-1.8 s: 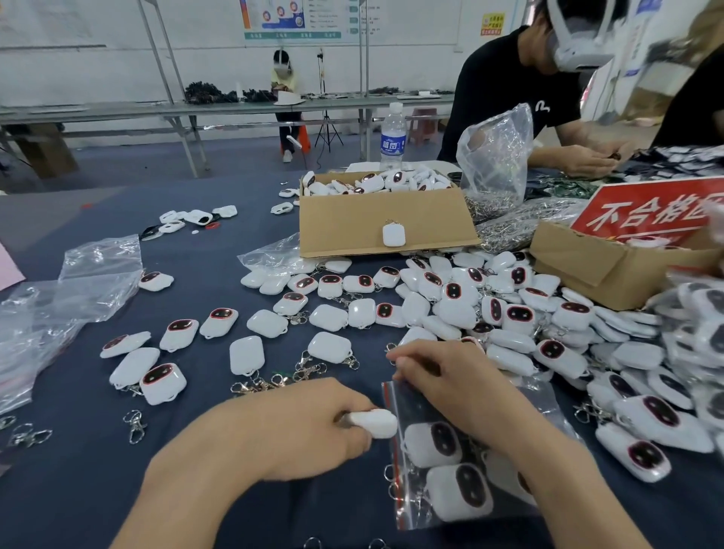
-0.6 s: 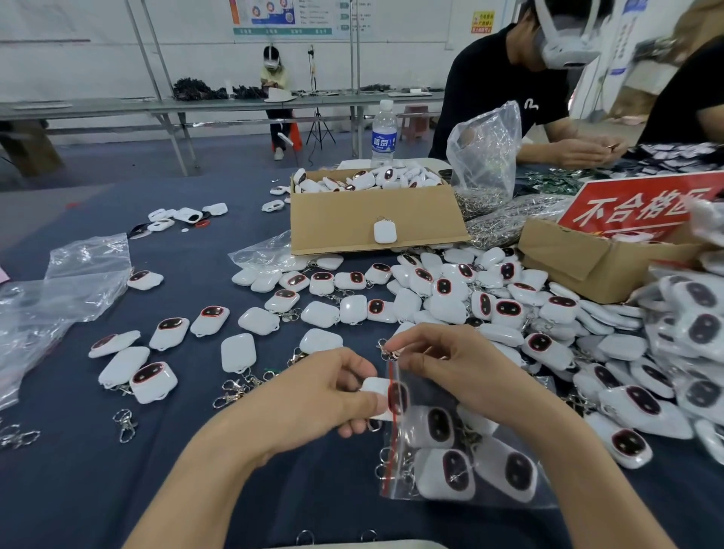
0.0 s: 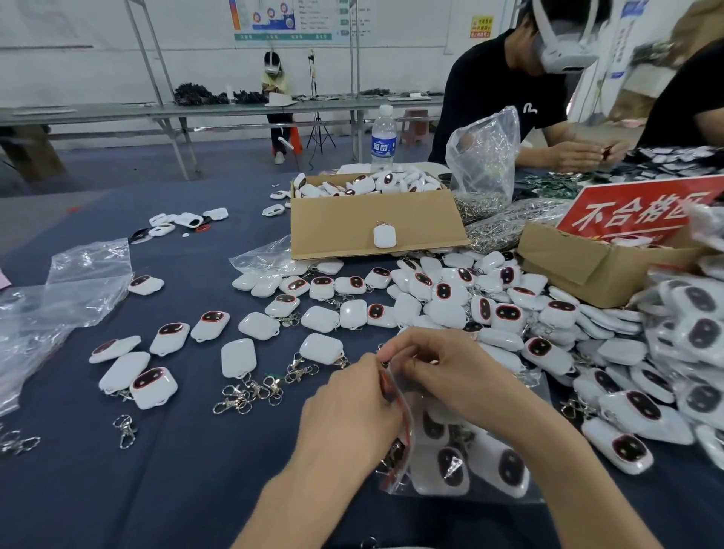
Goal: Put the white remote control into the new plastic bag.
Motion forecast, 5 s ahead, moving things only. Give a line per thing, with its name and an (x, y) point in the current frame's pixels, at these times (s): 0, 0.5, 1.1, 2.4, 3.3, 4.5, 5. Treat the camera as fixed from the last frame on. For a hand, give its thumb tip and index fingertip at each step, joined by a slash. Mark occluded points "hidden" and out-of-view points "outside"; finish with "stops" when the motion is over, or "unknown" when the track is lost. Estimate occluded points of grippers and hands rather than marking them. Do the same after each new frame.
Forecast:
white keychain remote: (321, 349) (327, 349) (363, 326) (371, 353) (373, 350) (364, 338) (351, 431)
left hand: (395, 389)/(377, 391) (355, 363)/(337, 322) (359, 316)/(368, 314) (368, 350)/(382, 342) (379, 359)/(393, 331) (353, 341)/(375, 326) (342, 411)/(365, 421)
right hand: (402, 359)/(376, 362) (385, 359)/(370, 360) (370, 352)/(376, 352) (374, 344)/(364, 354) (379, 346)/(372, 348) (390, 334)/(376, 330) (458, 289)/(436, 286)

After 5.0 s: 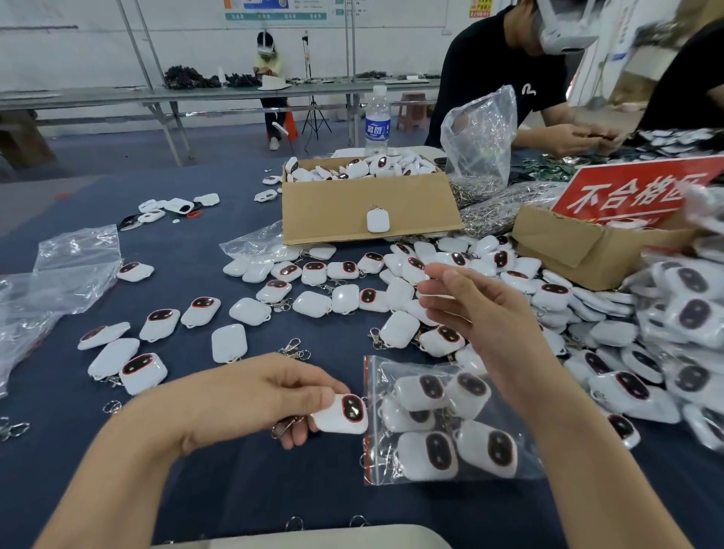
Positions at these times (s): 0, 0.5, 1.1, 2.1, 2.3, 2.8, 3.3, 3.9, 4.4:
white keychain remote: (340, 413) (355, 411) (397, 407) hidden hidden hidden hidden hidden hidden
white keychain remote: (345, 298) (345, 298) (345, 298) (345, 298) (345, 298) (338, 287) (364, 327) (366, 332) (368, 333)
left hand: (332, 394)/(355, 404) (340, 403)/(369, 402) (372, 414)/(381, 413) (369, 414)/(415, 419) (318, 349)/(360, 347) (328, 278)/(326, 306) (354, 323)/(370, 316) (358, 327)/(371, 330) (361, 326)/(375, 327)
right hand: (449, 271)/(427, 269) (393, 335)/(381, 328) (388, 349)/(371, 343) (375, 340)/(372, 357) (373, 343)/(369, 358) (391, 324)/(378, 324) (370, 323)/(355, 325) (370, 316)/(360, 339) (373, 317)/(368, 343)

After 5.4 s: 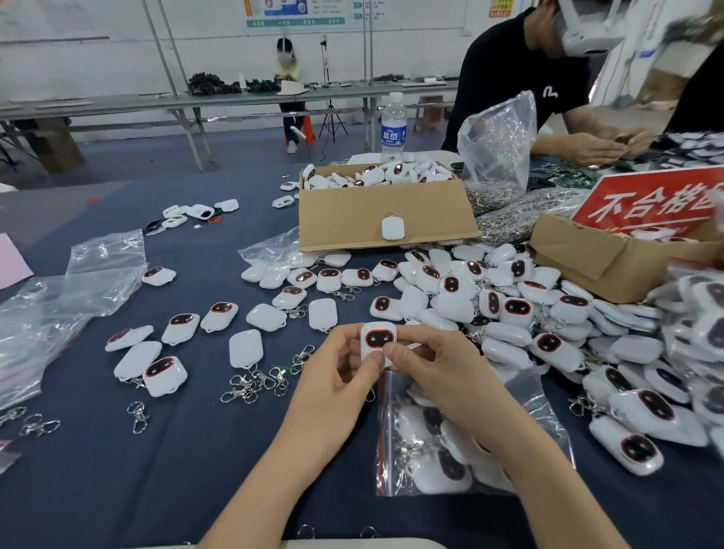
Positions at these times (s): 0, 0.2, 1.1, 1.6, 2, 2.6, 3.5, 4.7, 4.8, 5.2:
clear zip bag with red seal: (464, 434) (464, 434) (464, 434) (464, 434) (471, 438) (469, 435) (460, 448) stops
white keychain remote: (378, 342) (378, 342) (360, 425) (406, 409) hidden hidden hidden hidden hidden hidden
left hand: (381, 351)/(387, 332) (383, 350)/(387, 336) (352, 414)/(373, 413) (392, 402)/(389, 401) (411, 383)/(419, 364) (383, 411)/(424, 373) (370, 351)/(393, 350) (377, 332)/(387, 335) (375, 335)/(385, 341) (377, 337)/(381, 348)
right hand: (387, 343)/(371, 336) (386, 346)/(372, 334) (443, 300)/(425, 291) (444, 307)/(425, 298) (426, 316)/(407, 309) (395, 324)/(374, 322) (478, 334)/(455, 313) (394, 328)/(375, 306) (389, 330)/(371, 310) (387, 336)/(373, 327)

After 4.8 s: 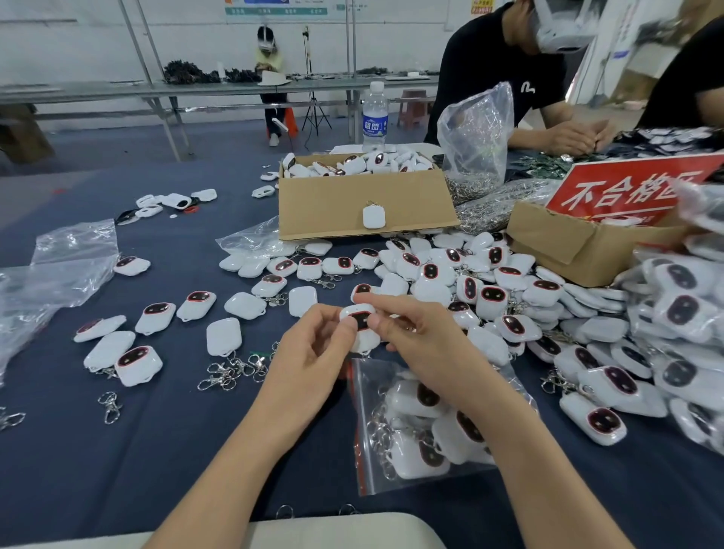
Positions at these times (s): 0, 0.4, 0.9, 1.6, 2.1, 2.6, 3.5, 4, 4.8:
white keychain remote: (360, 327) (360, 331) (362, 323) (359, 324) (361, 324) (360, 329) (339, 311) (338, 314) (308, 398)
left hand: (354, 318)/(363, 324) (355, 321)/(360, 331) (365, 326)/(373, 314) (361, 333)/(369, 318) (358, 324)/(368, 316) (359, 329)/(367, 323) (344, 318)/(344, 307) (333, 309)/(349, 312) (322, 392)/(318, 415)
right hand: (368, 314)/(350, 294) (365, 320)/(352, 311) (370, 313)/(356, 307) (367, 328)/(355, 310) (367, 324)/(355, 306) (362, 325)/(355, 320) (468, 255)/(446, 248) (435, 271)/(425, 256) (373, 349)/(357, 342)

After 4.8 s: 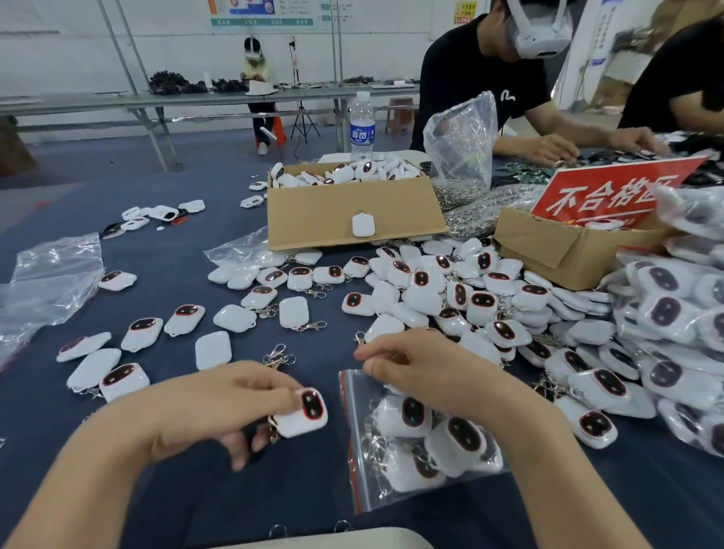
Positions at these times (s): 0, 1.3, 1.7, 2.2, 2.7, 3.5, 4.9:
clear zip bag with red seal: (423, 437) (434, 424) (429, 427) stops
white keychain remote: hidden hidden (420, 340) (418, 337) (374, 334) (365, 337) (356, 331)
left hand: (314, 405)/(311, 428) (394, 391)/(367, 386) (337, 334)/(332, 350) (339, 328)/(339, 340) (369, 325)/(383, 322) (357, 328)/(371, 328) (359, 339)/(360, 323)
right hand: (365, 359)/(349, 352) (357, 350)/(343, 343) (404, 316)/(398, 300) (406, 337)/(395, 289) (377, 321)/(368, 266) (370, 320)/(359, 323) (362, 336)/(354, 323)

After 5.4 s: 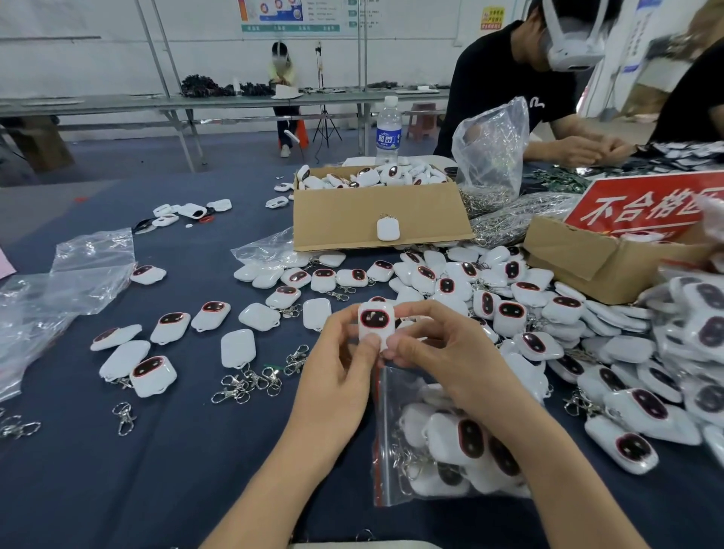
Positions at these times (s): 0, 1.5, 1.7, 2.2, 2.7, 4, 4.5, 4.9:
clear zip bag with red seal: (451, 439) (451, 439) (451, 439) (465, 438) (465, 438) (469, 429) (458, 435) (458, 435)
white keychain remote: (376, 324) (362, 423) (369, 402) (389, 423) (373, 445) hidden hidden hidden
white keychain remote: (407, 338) (407, 338) (407, 338) (407, 338) (407, 338) (407, 338) (407, 338) (409, 322)
left hand: (373, 333)/(376, 309) (366, 408)/(361, 434) (372, 389)/(367, 407) (398, 407)/(385, 427) (381, 425)/(370, 451) (418, 388)/(395, 385) (373, 319)/(375, 327) (401, 332)/(399, 321)
right hand: (387, 340)/(388, 317) (473, 291)/(454, 286) (463, 297)/(444, 292) (421, 337)/(416, 349) (419, 344)/(414, 356) (397, 366)/(389, 359) (449, 325)/(439, 313) (447, 329)/(438, 322)

